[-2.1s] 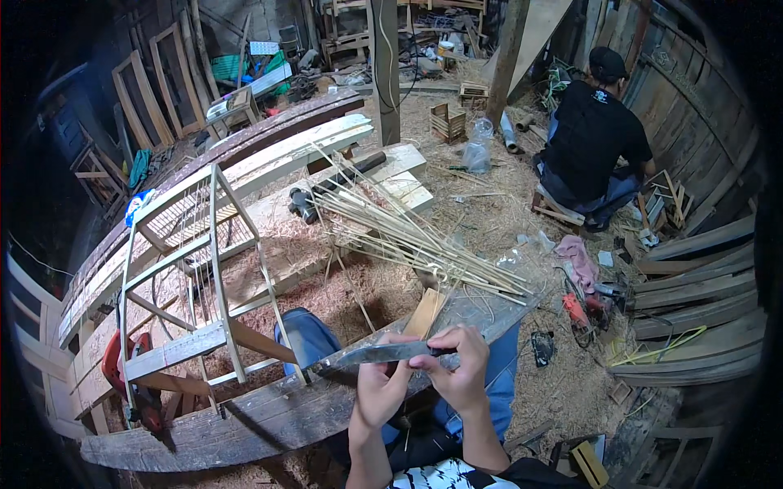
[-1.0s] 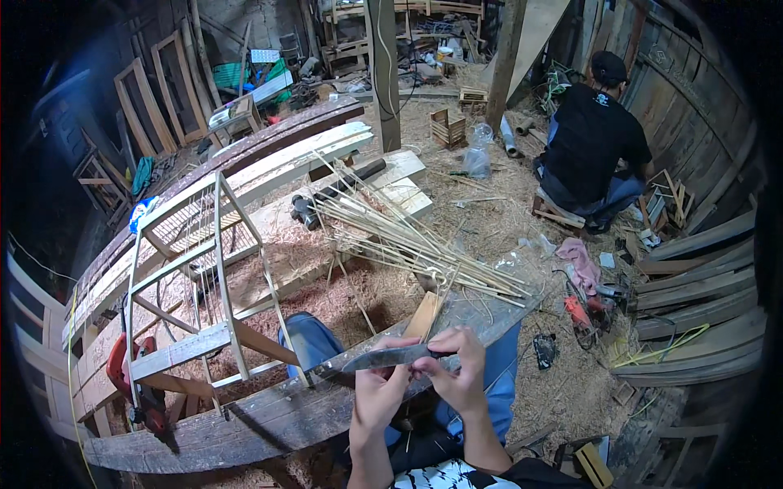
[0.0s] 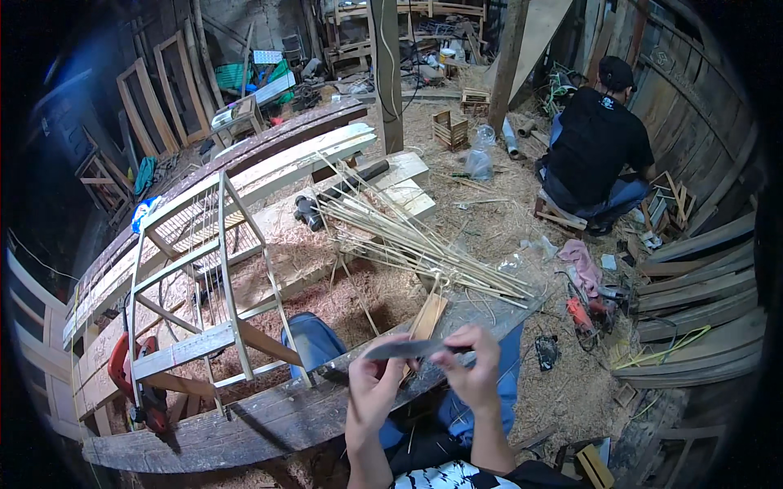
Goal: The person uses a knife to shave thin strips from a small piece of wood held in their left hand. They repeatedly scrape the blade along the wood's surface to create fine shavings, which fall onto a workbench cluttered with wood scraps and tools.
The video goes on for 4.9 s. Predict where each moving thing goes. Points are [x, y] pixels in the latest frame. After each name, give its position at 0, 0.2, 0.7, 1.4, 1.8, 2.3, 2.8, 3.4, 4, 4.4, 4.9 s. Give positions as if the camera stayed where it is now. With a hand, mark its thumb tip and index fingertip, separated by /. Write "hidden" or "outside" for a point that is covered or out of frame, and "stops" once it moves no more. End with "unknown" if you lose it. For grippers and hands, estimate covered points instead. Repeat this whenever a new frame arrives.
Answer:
steel knife with dark handle: [417, 350] [397, 359] [414, 351] [519, 299] [416, 352] [446, 333] [526, 298] [401, 352] [406, 349] [515, 307] [458, 314]
thin bamboo stick: [412, 335] [425, 343] [419, 340] [334, 330] [403, 334] [426, 341] [368, 335] [420, 339] [430, 347] [374, 333] [401, 349]
left hand: [404, 353]/[409, 337] [408, 361]/[415, 341] [410, 357]/[415, 339] [327, 358]/[334, 349] [398, 347]/[401, 330] [409, 363]/[418, 346] [361, 354]/[367, 341] [399, 358]/[407, 343] [411, 364]/[421, 356] [360, 360]/[367, 349] [386, 365]/[392, 356]
right hand: [429, 355]/[452, 344] [407, 369]/[431, 354] [424, 357]/[449, 344] [517, 310]/[526, 317] [426, 358]/[452, 345] [443, 346]/[470, 336] [530, 310]/[539, 316] [417, 361]/[441, 347] [425, 351]/[451, 342] [512, 316]/[529, 318] [471, 325]/[494, 322]

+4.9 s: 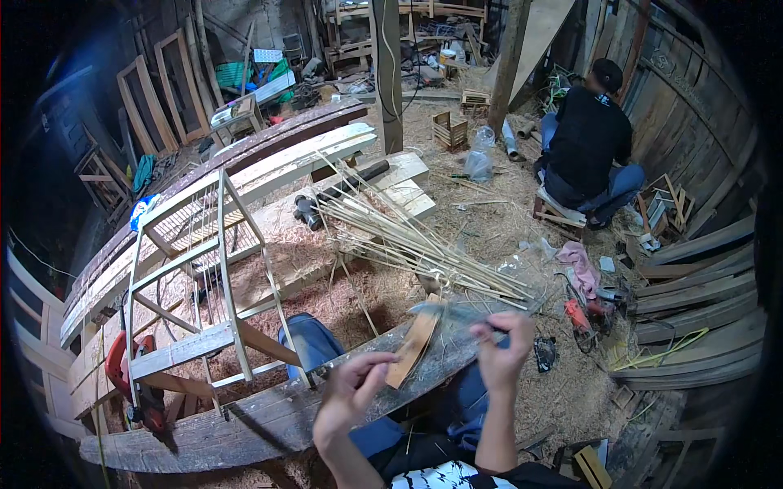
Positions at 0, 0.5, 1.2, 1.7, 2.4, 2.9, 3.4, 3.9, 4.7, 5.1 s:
steel knife with dark handle: [459, 315] [427, 342] [517, 299] [401, 363] [528, 302] [393, 364] [485, 314] [441, 331] [437, 341] [510, 315]
thin bamboo stick: [401, 350] [411, 337] [398, 352] [418, 350] [389, 345] [419, 349] [424, 349] [382, 341] [426, 335] [383, 332]
left hand: [386, 366]/[391, 357] [402, 353]/[407, 345] [386, 367]/[392, 355] [404, 360]/[407, 352] [376, 368]/[380, 367] [402, 361]/[406, 339] [405, 374]/[413, 356] [388, 352]/[396, 338] [413, 358]/[420, 341] [374, 355]/[382, 337]
right hand: [472, 327]/[494, 323] [437, 351]/[464, 340] [516, 315]/[526, 318] [414, 369]/[437, 355] [529, 313]/[535, 319] [408, 373]/[432, 357] [499, 317]/[512, 319] [448, 341]/[469, 335] [446, 344]/[470, 338] [510, 325]/[525, 327]

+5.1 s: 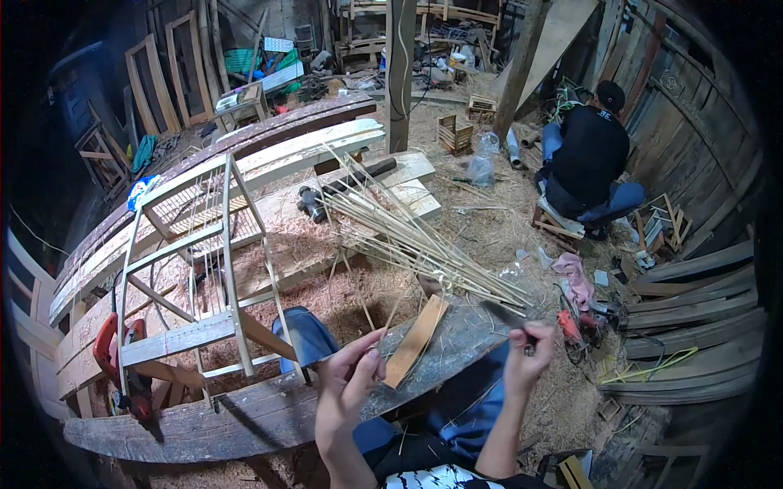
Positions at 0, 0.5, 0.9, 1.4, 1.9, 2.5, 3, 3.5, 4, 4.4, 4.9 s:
steel knife with dark handle: [510, 320] [398, 364] [420, 356] [414, 365] [509, 308] [414, 354] [411, 371] [542, 317] [410, 361] [413, 359] [429, 352]
thin bamboo stick: [385, 330] [430, 342] [438, 334] [449, 336] [401, 347] [419, 339] [443, 342] [392, 346] [429, 347] stops
left hand: [376, 353]/[384, 335] [408, 365]/[413, 346] [406, 368]/[413, 352] [410, 375]/[421, 350] [383, 368]/[390, 353] [398, 369]/[404, 345] [410, 382]/[419, 356] [375, 381]/[382, 357] [408, 369]/[412, 350] [414, 363]/[417, 346] [409, 369]/[414, 354]
right hand: [509, 330]/[523, 333] [410, 371]/[436, 358] [425, 366]/[452, 355] [426, 374]/[455, 356] [504, 324]/[518, 327] [422, 363]/[449, 351] [423, 377]/[454, 357] [539, 328]/[548, 334] [419, 369]/[447, 356] [420, 369]/[449, 355] [437, 361]/[467, 349]

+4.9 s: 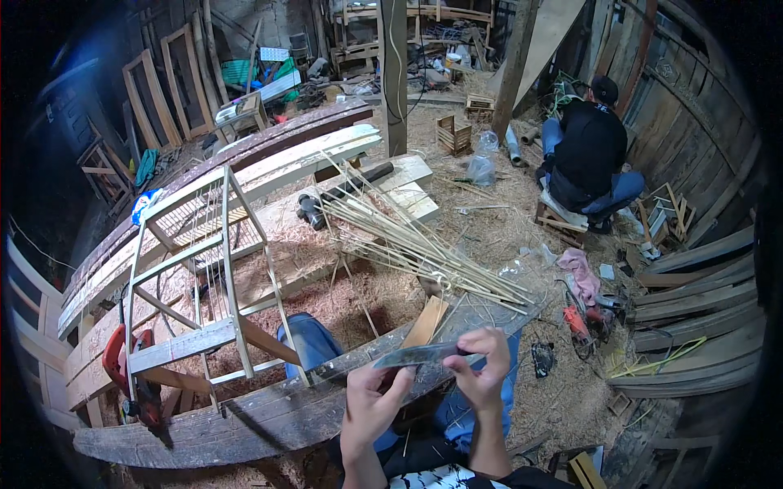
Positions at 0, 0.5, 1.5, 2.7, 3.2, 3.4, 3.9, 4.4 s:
steel knife with dark handle: [427, 353] [406, 368] [413, 363] [452, 351] [419, 364] [434, 349] [440, 345] [414, 363]
thin bamboo stick: [431, 345] [427, 353] [427, 351] [423, 348] [428, 353] [426, 346] [414, 347] [426, 347]
left hand: [408, 371]/[413, 356] [415, 370]/[417, 352] [413, 371]/[419, 358] [408, 368]/[416, 354] [418, 368]/[423, 353] [413, 365]/[418, 353] [400, 361]/[405, 342] [413, 369]/[419, 350]
right hand: [435, 362]/[466, 349] [418, 376]/[445, 359] [425, 372]/[452, 356] [473, 356]/[497, 345] [427, 371]/[456, 355] [447, 353]/[475, 343] [451, 357]/[474, 344] [425, 370]/[454, 356]

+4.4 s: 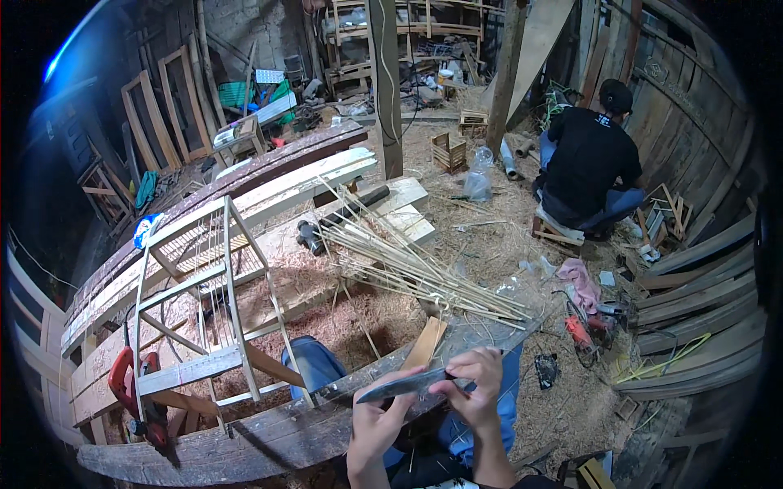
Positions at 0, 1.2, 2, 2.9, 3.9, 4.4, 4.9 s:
steel knife with dark handle: [415, 383] [406, 382] [480, 343] [405, 393] [403, 394] [400, 399] [415, 388]
left hand: [414, 388]/[419, 370] [415, 385]/[414, 370] [396, 383]/[398, 368] [413, 389]/[413, 380] stops
right hand: [425, 389]/[453, 374] [417, 392]/[442, 376] [483, 347]/[501, 347] [415, 399]/[442, 382] [418, 399]/[445, 381] [416, 406]/[440, 387] [437, 388]/[462, 375]

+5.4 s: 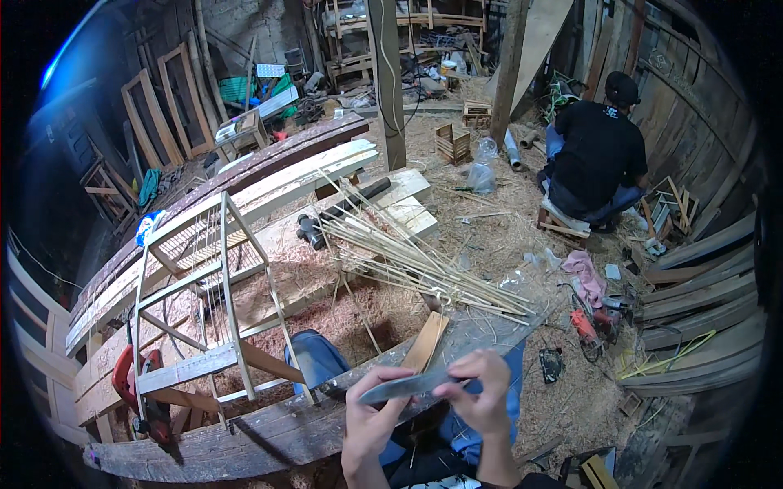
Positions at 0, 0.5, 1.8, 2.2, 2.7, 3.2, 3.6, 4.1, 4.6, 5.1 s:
steel knife with dark handle: [416, 385] [411, 387] [434, 368] [403, 393] [412, 396] [459, 345] [442, 359] [440, 364] [419, 372] [428, 362]
thin bamboo stick: [420, 370] [420, 371] [397, 365] [421, 374] [424, 378] [422, 373] [409, 374] [417, 381] [421, 383] [427, 369]
left hand: [409, 386]/[410, 373] [417, 388]/[417, 377] [387, 380]/[390, 367] [415, 388]/[414, 380] [424, 391]/[424, 381] [407, 385]/[407, 380] [403, 376]/[407, 363] [415, 382]/[423, 372] stops
right hand: [431, 389]/[457, 374] [423, 393]/[453, 373] [444, 377]/[473, 364] [416, 401]/[444, 381] [424, 402]/[452, 382] [478, 352]/[500, 347] [451, 368]/[476, 358] [445, 371]/[471, 360] [441, 369]/[468, 359] [450, 363]/[476, 352]

